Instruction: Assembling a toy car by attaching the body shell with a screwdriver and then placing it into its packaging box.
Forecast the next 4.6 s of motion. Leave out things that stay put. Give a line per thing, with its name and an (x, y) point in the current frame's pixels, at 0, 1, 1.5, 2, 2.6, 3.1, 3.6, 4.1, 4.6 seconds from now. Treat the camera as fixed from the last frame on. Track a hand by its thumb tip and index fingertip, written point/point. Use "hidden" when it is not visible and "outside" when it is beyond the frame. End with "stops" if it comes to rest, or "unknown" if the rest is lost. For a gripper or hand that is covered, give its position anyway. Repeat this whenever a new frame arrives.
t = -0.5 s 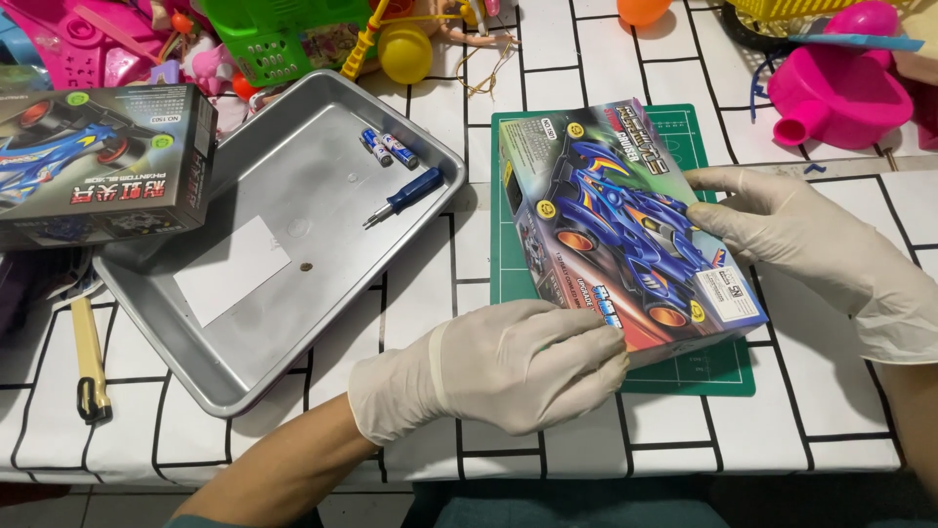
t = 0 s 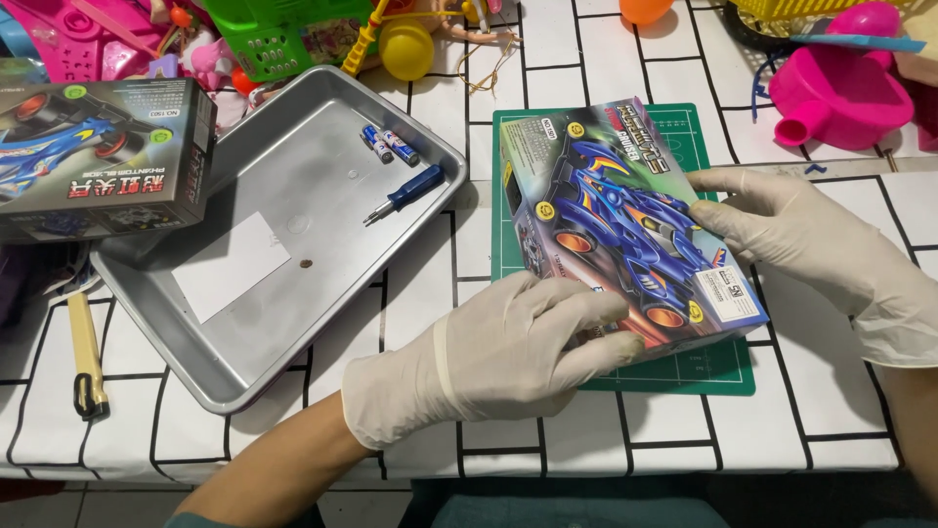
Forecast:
Storm Cruiser toy car box: (630, 232) (606, 227) (603, 229) (604, 230) (604, 228) (602, 232) (611, 232) (614, 234) (618, 229)
left hand: (573, 341)/(628, 336) (565, 362)/(606, 254) (576, 360)/(601, 247) (583, 355)/(596, 241) (556, 348)/(573, 242) (574, 357)/(571, 223) (585, 320)/(540, 192) (565, 282)/(532, 227) (565, 271)/(518, 192)
right hand: (692, 208)/(671, 186) (588, 360)/(570, 322) (595, 363)/(573, 317) (585, 360)/(567, 326) (590, 358)/(562, 333) (626, 337)/(626, 276) (655, 244)/(662, 161) (669, 228)/(667, 230) (676, 222)/(666, 229)

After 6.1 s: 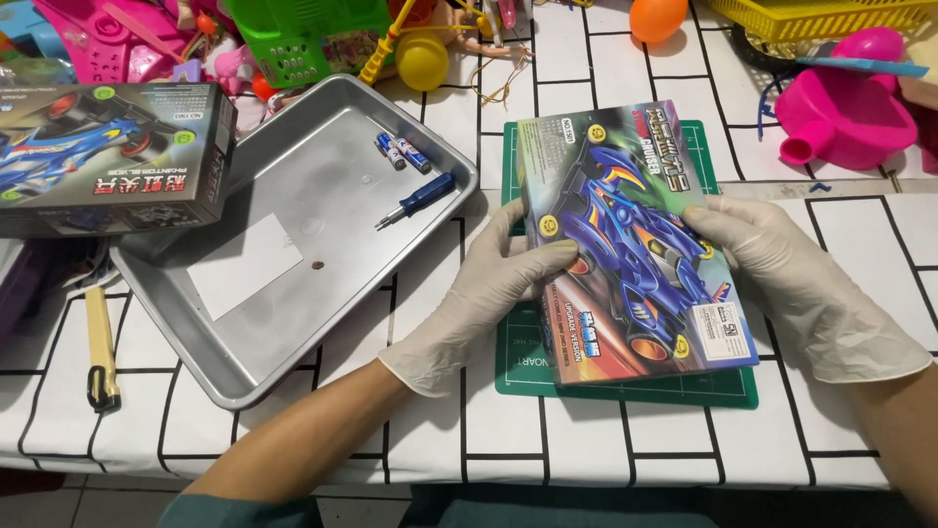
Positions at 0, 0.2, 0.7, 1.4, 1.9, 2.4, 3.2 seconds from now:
Storm Cruiser toy car box: (633, 239) (634, 240) (630, 239) (624, 235) (625, 241) (630, 260) (571, 255)
left hand: (573, 250)/(555, 213) (567, 234)/(564, 224) (563, 233)/(554, 216) (556, 212)/(549, 195) (558, 216)/(549, 198) (554, 192)/(551, 183) (522, 209)/(505, 195)
right hand: (683, 217)/(655, 208) (682, 218)/(654, 211) (692, 216)/(661, 208) (698, 232)/(670, 209) (704, 242)/(680, 211) (703, 288)/(691, 263) (634, 259)/(628, 236)

